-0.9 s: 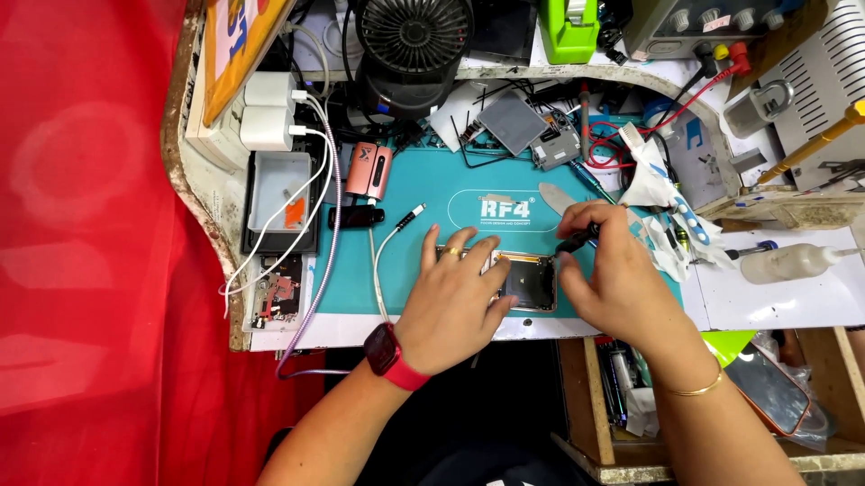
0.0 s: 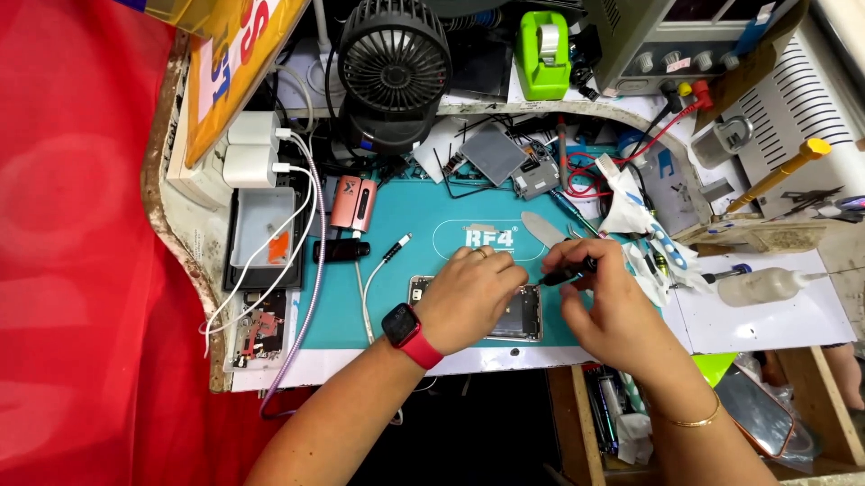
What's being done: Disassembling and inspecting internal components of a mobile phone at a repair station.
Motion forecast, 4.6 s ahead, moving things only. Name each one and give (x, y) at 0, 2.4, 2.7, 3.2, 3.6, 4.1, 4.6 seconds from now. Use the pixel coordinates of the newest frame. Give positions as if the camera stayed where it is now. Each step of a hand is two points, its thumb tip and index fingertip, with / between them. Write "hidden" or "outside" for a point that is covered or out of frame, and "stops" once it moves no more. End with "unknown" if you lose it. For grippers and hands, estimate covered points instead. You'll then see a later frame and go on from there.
black precision screwdriver: (565, 273) hidden hidden (637, 275) (586, 286) (568, 292) (551, 281)
left hand: (512, 286)/(516, 289) (525, 279)/(534, 276) (506, 275)/(524, 278) (518, 260)/(537, 247) (518, 272)/(539, 259) (510, 281)/(542, 263) (505, 254)/(525, 239)

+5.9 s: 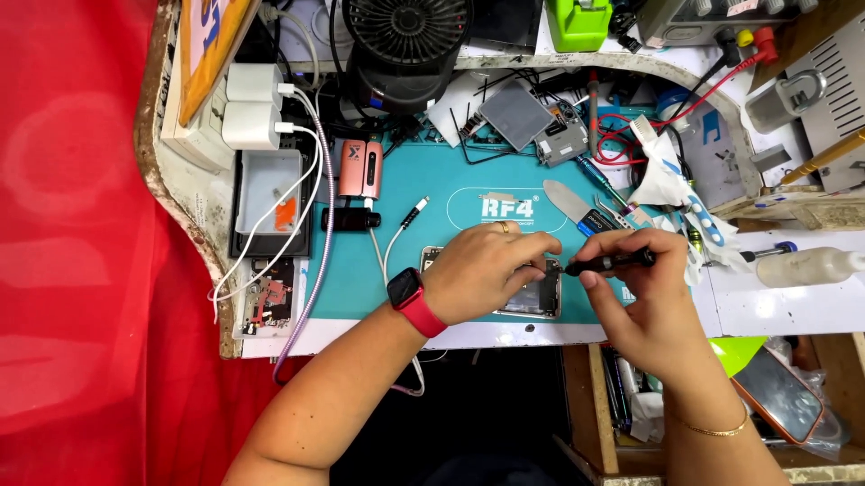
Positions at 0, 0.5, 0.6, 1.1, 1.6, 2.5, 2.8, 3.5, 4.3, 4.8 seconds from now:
black precision screwdriver: (608, 262) (601, 279) (599, 276) (580, 292) (582, 289) (592, 285) (595, 284) (591, 290) (602, 283) (740, 271)
left hand: (535, 273)/(552, 257) (538, 257)/(560, 247) (537, 258)/(558, 249) (537, 263)/(547, 254) (530, 259)/(548, 258) (541, 271)/(556, 257) (545, 275)/(546, 279) (542, 272)/(534, 272) (544, 288)/(536, 291) (524, 283)/(542, 297)
right hand: (589, 276)/(620, 251) (583, 285)/(610, 261) (581, 286)/(607, 263) (570, 305)/(582, 283) (577, 301)/(592, 283) (574, 301)/(598, 277) (583, 297)/(605, 276) (579, 305)/(597, 282) (596, 297)/(616, 274) (704, 273)/(785, 245)

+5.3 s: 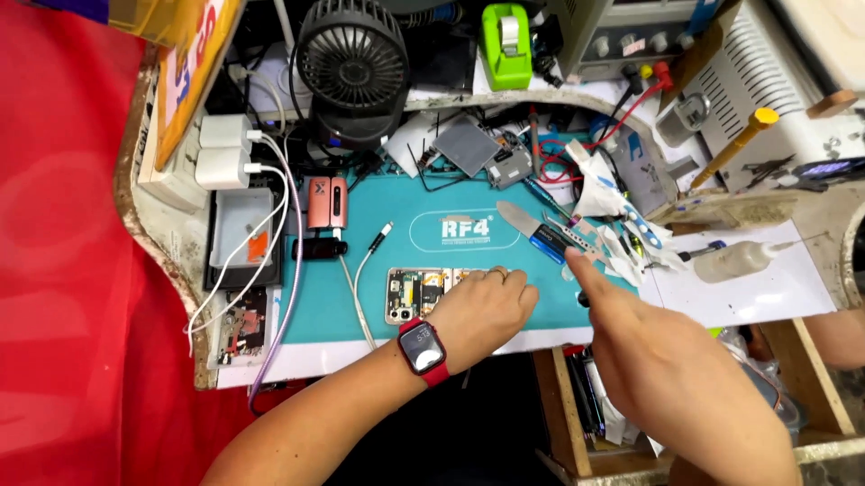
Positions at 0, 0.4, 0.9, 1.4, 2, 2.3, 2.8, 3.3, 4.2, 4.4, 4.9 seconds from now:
black precision screwdriver: (585, 298) (564, 338) (546, 357) (561, 280) (563, 280) (593, 284) (579, 401) (707, 320) (555, 313) (554, 314) (541, 320)
left hand: (506, 299)/(513, 310) (511, 299)/(515, 307) (406, 265)/(422, 267) (222, 235)/(233, 235) (215, 251)/(237, 242) (221, 243)/(231, 240) (231, 249)/(239, 217) (374, 259)/(371, 258) (484, 331)/(476, 280) stops
right hand: (606, 338)/(581, 254) (576, 365)/(548, 296) (568, 356)/(509, 321) (562, 291)/(537, 264) (561, 288)/(536, 264) (588, 289)/(563, 256) (569, 414)/(524, 334) (668, 321)/(635, 225) (545, 315)/(557, 302) (538, 315)/(553, 303) (527, 333)/(543, 315)

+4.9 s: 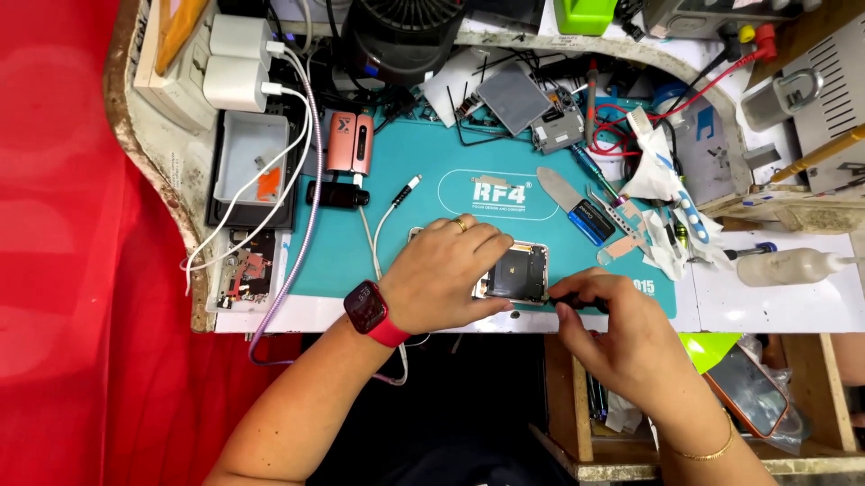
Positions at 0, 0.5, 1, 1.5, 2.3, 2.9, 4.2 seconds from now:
black precision screwdriver: (578, 302) (574, 304) (569, 304) (567, 302) (573, 300) (577, 300) (606, 298)
left hand: (511, 308)/(508, 248) (510, 308)/(503, 250) (509, 310)/(501, 253) (508, 309)/(502, 254) (510, 311)/(504, 253) (511, 328)/(510, 239) (659, 367)/(684, 344)
right hand: (560, 314)/(583, 298) (557, 311)/(581, 297) (551, 313)/(572, 299) (553, 314)/(560, 293) (566, 312)/(582, 296) (568, 315)/(584, 296) (589, 325)/(603, 292)

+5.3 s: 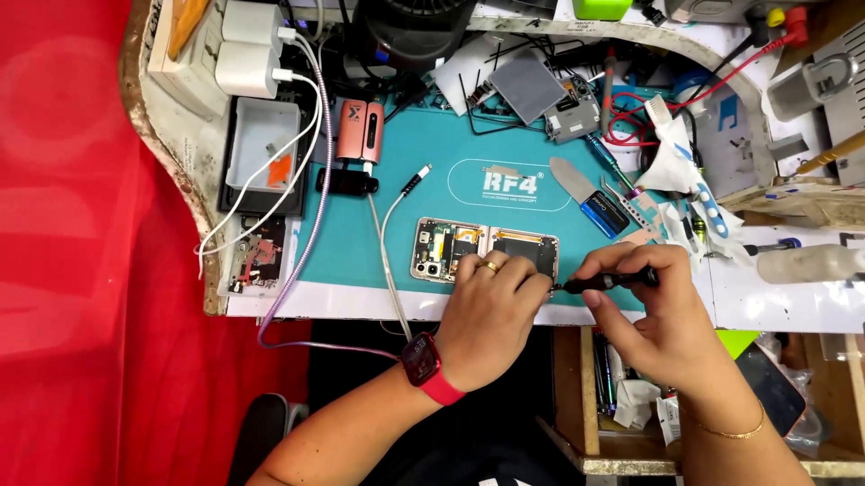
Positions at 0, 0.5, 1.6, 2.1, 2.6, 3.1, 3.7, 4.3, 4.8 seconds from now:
opened flip phone: (485, 257) (485, 257) (488, 262) (519, 217) (531, 171) (540, 200) (537, 195) (553, 207) (584, 232)
black precision screwdriver: (608, 281) (608, 253) (629, 247) stops
black inner cover plate: (524, 257) (524, 257) (523, 270) (535, 259) (520, 220) (523, 242) (536, 247) (531, 261) (547, 282)
left hand: (546, 290)/(542, 290) (290, 200)/(302, 184) (393, 286)/(392, 236) (466, 207)/(517, 186) (499, 120)/(571, 145) (515, 145)/(580, 178) (518, 139)/(578, 173) (522, 165)/(599, 179) (556, 219)/(611, 199)
right hand: (597, 296)/(629, 276) (604, 273)/(605, 221) (511, 312)/(513, 227) (509, 306)/(554, 199) (556, 259)/(547, 249) (540, 261)/(538, 251) (556, 274)/(559, 253) (572, 258)/(572, 250) (561, 253)/(553, 255)

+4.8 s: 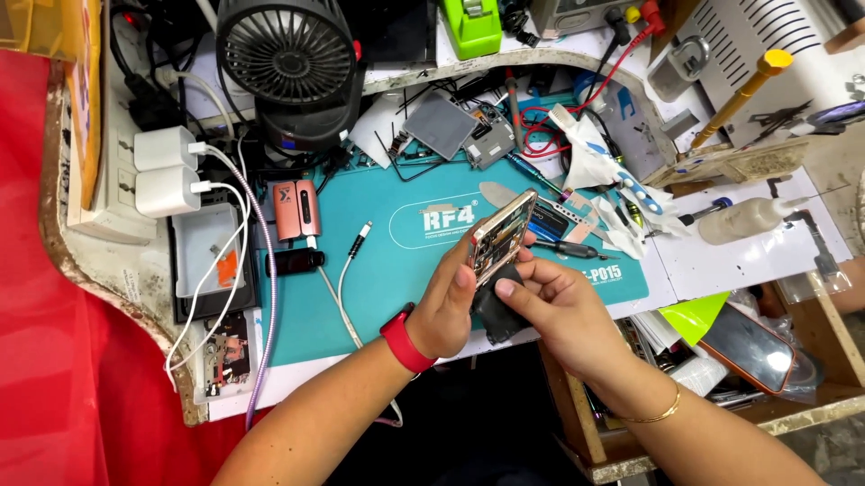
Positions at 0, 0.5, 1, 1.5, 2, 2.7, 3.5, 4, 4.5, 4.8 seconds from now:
opened flip phone: (497, 263) (476, 244) (339, 201) (301, 203) (417, 215) (470, 243) (469, 245) (473, 256) (487, 269) (499, 275)
black inner cover plate: (503, 302) (509, 296) (623, 196) (486, 192) (373, 188) stops
left hand: (460, 264)/(517, 224) (425, 224)/(510, 214) (285, 203)/(351, 152) (241, 215)/(303, 153) (373, 199)/(431, 171) (439, 215)/(501, 211) (436, 228)/(495, 216) (436, 214)/(509, 220) (466, 238)/(524, 237) (499, 265)/(538, 232)
right hand: (496, 279)/(491, 282) (508, 276)/(503, 279) (600, 218)/(620, 182) (431, 201)/(393, 171) (479, 249)/(462, 244) (481, 281)/(464, 268) (492, 291)/(475, 272) (522, 280)/(509, 252) (548, 253)/(542, 231) (544, 251)/(540, 236)

